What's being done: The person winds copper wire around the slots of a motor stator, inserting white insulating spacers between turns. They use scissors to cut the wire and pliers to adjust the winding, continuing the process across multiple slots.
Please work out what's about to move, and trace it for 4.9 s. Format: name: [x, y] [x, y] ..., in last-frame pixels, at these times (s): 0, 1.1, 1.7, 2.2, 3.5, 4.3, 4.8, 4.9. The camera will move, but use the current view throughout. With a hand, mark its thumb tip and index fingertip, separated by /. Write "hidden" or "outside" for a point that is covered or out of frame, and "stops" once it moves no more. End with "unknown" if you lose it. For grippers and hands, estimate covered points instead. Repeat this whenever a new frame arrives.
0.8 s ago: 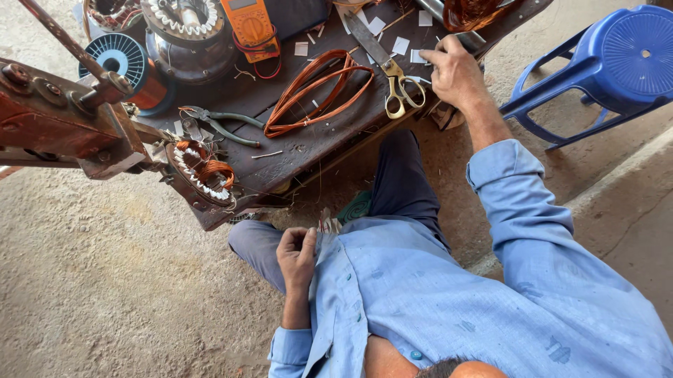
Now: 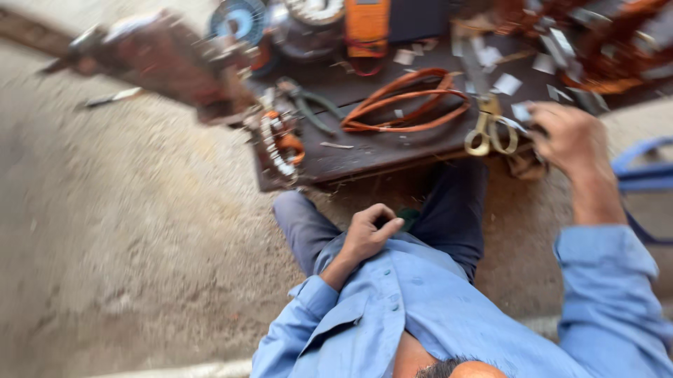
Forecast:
large brass-handled scissors: [485, 98] [485, 98] [492, 129] [480, 198] [488, 198] stops
small white insulating paper piece: [522, 111] [469, 193] [451, 153] [484, 147] [488, 148] [493, 143] [499, 144] [499, 144]
left hand: [400, 221]/[393, 221] [469, 191]/[473, 178] [449, 155]/[450, 143] [482, 148]/[481, 137] [491, 149]/[495, 132] [494, 142]/[496, 127] [498, 145]/[497, 135] [498, 144]/[498, 135]
right hand: [531, 130]/[531, 120] [470, 195]/[478, 182] [485, 166]/[502, 158] [473, 234]/[460, 229] [476, 230]/[467, 232] [487, 239]/[473, 232] [478, 234]/[469, 229] [478, 234]/[470, 229]

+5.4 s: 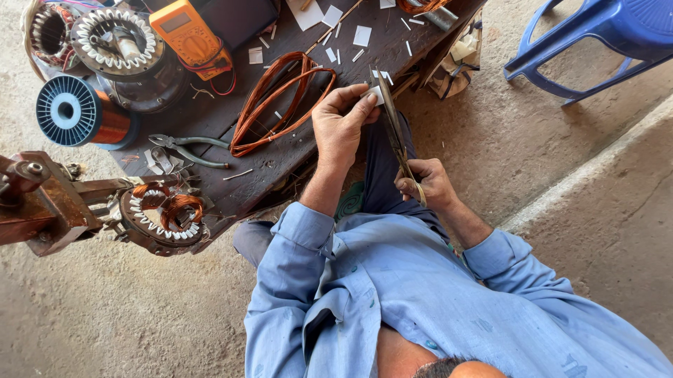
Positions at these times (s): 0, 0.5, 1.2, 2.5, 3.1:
large brass-handled scissors: [399, 148] [399, 148] [397, 143] [400, 129] [371, 38]
small white insulating paper piece: [374, 96] [374, 96] [367, 85] [372, 73] [343, 168]
left hand: [371, 98]/[368, 88] [372, 97]/[369, 88] [366, 88]/[363, 71] [372, 76]/[370, 65] [340, 170]/[342, 153]
right hand: [399, 185]/[399, 186] [398, 185]/[402, 188] [396, 182]/[398, 181] [394, 159]/[402, 167] [384, 77]/[393, 49]

